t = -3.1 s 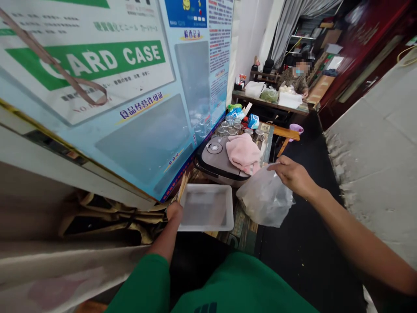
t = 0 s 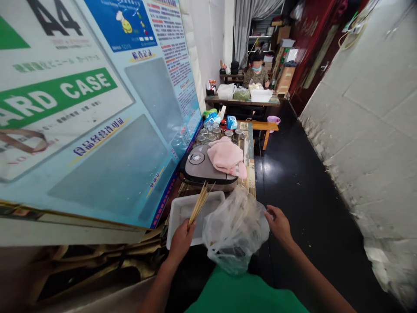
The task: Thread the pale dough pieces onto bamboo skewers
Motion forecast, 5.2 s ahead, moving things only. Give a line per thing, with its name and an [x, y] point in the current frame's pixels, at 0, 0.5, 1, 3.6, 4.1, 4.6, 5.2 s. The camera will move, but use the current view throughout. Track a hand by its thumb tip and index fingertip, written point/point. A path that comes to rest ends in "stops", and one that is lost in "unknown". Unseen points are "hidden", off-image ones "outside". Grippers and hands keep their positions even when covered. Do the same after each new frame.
bunch of bamboo skewers: [197, 207] [213, 213] [214, 229] [242, 242] [240, 239] [244, 240] [244, 240]
clear plastic bag of dough pieces: [235, 229] [242, 223] stops
left hand: [196, 223]/[195, 226] [213, 233]/[216, 242] [219, 255]/[218, 261] unknown
right hand: [263, 214]/[264, 209] [218, 224]/[219, 236] [234, 220]/[233, 229] [235, 249]/[237, 244] [231, 247]/[236, 238] [236, 247]/[234, 241] [275, 263]/[274, 248]

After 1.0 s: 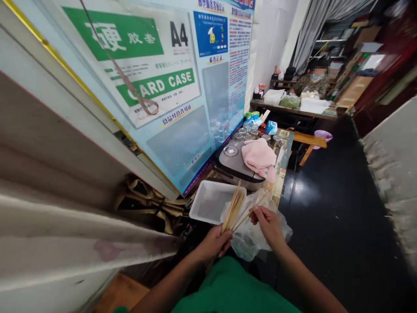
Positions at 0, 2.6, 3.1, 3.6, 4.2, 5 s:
bunch of bamboo skewers: [233, 211] [248, 248] [247, 245] [252, 247] [252, 247] [243, 244]
single bamboo skewer: hidden hidden hidden hidden [284, 286] [256, 291]
right hand: [255, 206]/[251, 215] [243, 245]/[246, 242] [240, 241]/[246, 236] [244, 244]/[244, 238] [281, 279]/[285, 264] [239, 263]/[242, 257]

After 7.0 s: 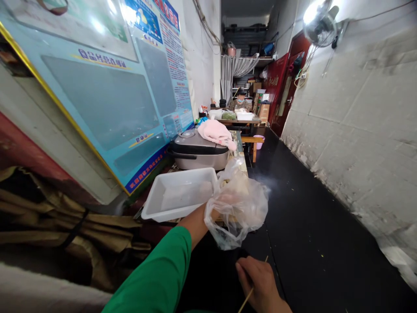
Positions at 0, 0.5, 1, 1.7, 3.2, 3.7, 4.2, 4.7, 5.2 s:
single bamboo skewer: [251, 290] [253, 293] [248, 294] [191, 261] [200, 271] [202, 270] [201, 268] stops
pale dough piece: hidden hidden hidden [164, 258] [180, 256] [182, 254] [187, 252] stops
right hand: [240, 265]/[237, 270] [242, 269]/[239, 273] [238, 275]/[235, 277] [191, 282]/[187, 282] [209, 281]/[203, 277] [210, 280]/[205, 275] [209, 278]/[204, 275] stops

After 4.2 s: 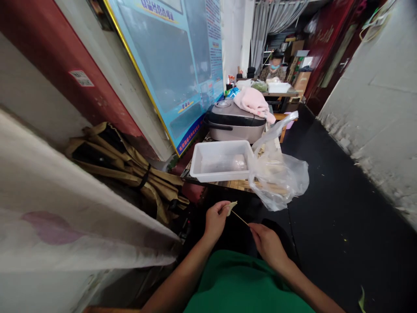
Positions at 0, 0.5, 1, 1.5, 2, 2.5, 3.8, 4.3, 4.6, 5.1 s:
left hand: [228, 206]/[230, 203] [229, 206]/[232, 203] [229, 207]/[231, 203] [232, 209]/[234, 205] [231, 205]/[230, 203] [232, 203]/[230, 202] [228, 199]/[230, 196] [234, 202]/[235, 198] [234, 200]/[235, 197] [231, 197]/[232, 196]
right hand: [252, 229]/[245, 227] [252, 227]/[244, 224] [252, 227]/[244, 225] [251, 226]/[243, 223] [252, 226]/[245, 222] [252, 227]/[245, 226] [247, 222]/[243, 220] [248, 221]/[243, 218] [246, 220]/[242, 219] [250, 226]/[245, 221]

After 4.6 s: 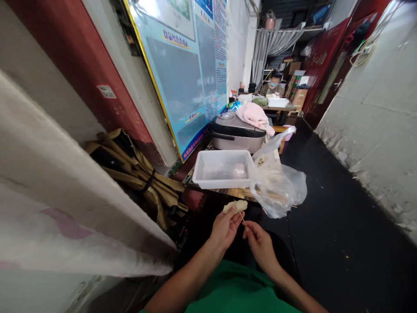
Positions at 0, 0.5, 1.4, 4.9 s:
single bamboo skewer: [244, 222] [244, 224] [245, 223] [337, 199]
pale dough piece: [235, 207] [235, 207] [241, 212] [334, 213]
right hand: [246, 227]/[241, 226] [249, 233]/[244, 228] [247, 227]/[243, 231] [335, 221]/[325, 222]

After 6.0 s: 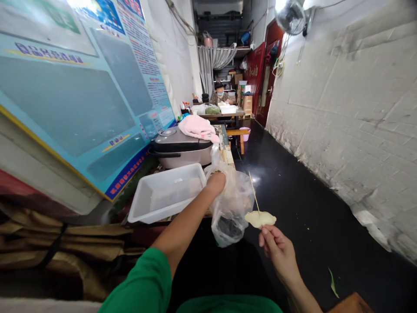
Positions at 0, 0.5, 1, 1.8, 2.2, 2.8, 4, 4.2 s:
clear plastic bag of dough pieces: [232, 201] [225, 196] stops
single bamboo skewer: [257, 203] [226, 228] [219, 226] [212, 226] [213, 243] [210, 247] [217, 240] [217, 241]
pale dough piece: [261, 219] [224, 234] [217, 229] [210, 227] [202, 225] [186, 214] stops
left hand: [223, 181]/[223, 182] [225, 239]/[228, 230] [221, 235]/[222, 236] [215, 235]/[218, 232] [208, 229]/[212, 224] [190, 217]/[194, 212] [185, 212]/[186, 208] [185, 211]/[188, 208]
right hand: [262, 229]/[259, 231] [228, 246]/[227, 253] [221, 241]/[220, 254] [214, 247]/[212, 251] [211, 255]/[210, 260] [216, 277]/[212, 275] [227, 275]/[221, 270] [228, 275]/[222, 269]

